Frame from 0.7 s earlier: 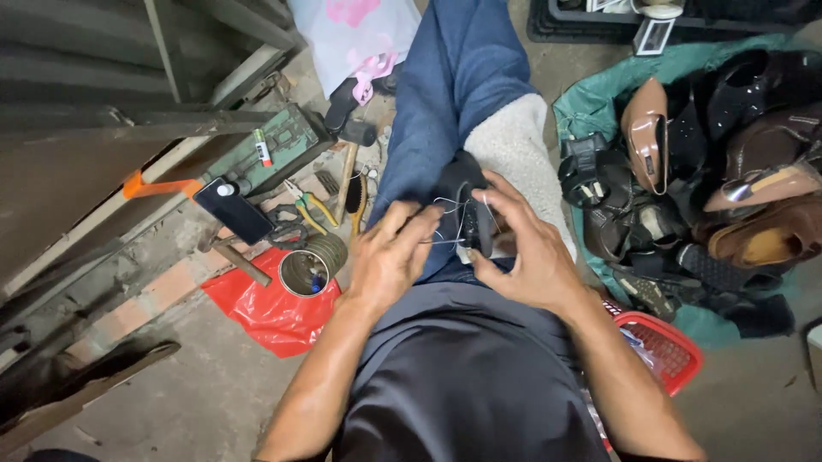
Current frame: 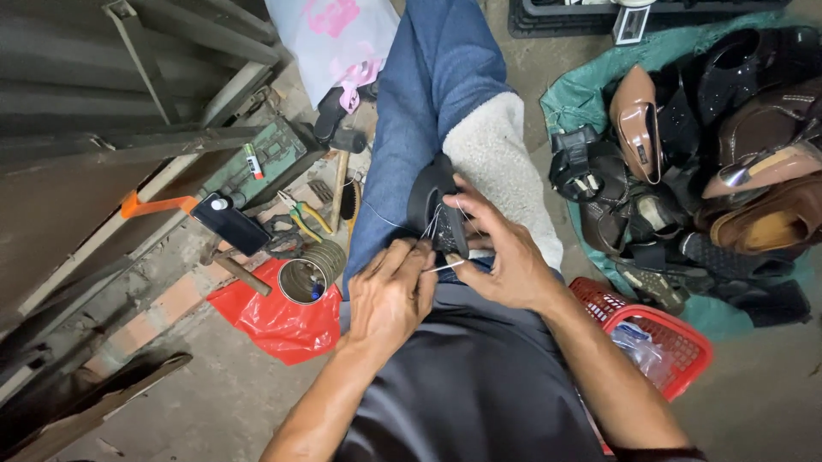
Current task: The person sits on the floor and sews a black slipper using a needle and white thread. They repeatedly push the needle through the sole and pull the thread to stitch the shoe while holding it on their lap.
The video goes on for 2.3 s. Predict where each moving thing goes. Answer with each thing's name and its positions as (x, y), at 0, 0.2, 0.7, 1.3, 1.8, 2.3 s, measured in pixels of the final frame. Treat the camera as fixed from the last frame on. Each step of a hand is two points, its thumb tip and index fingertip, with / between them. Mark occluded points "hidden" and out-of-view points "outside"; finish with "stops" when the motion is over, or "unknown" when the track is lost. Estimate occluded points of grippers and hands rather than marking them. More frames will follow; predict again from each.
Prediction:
metal sewing needle (awl): (444, 266) (433, 258) (434, 251) (421, 246) (426, 255) (416, 241)
white thread: (433, 226) (429, 226) (427, 224) (425, 223) (404, 230) (418, 233)
left hand: (430, 256)/(435, 249) (423, 252)/(426, 246) (422, 251)/(414, 246) (410, 235)/(399, 243) (425, 266)/(405, 265) (412, 245)/(393, 271)
right hand: (454, 262)/(448, 202) (451, 262)/(446, 204) (446, 262)/(442, 202) (450, 267)/(447, 204) (439, 268)/(432, 210) (437, 271)/(427, 216)

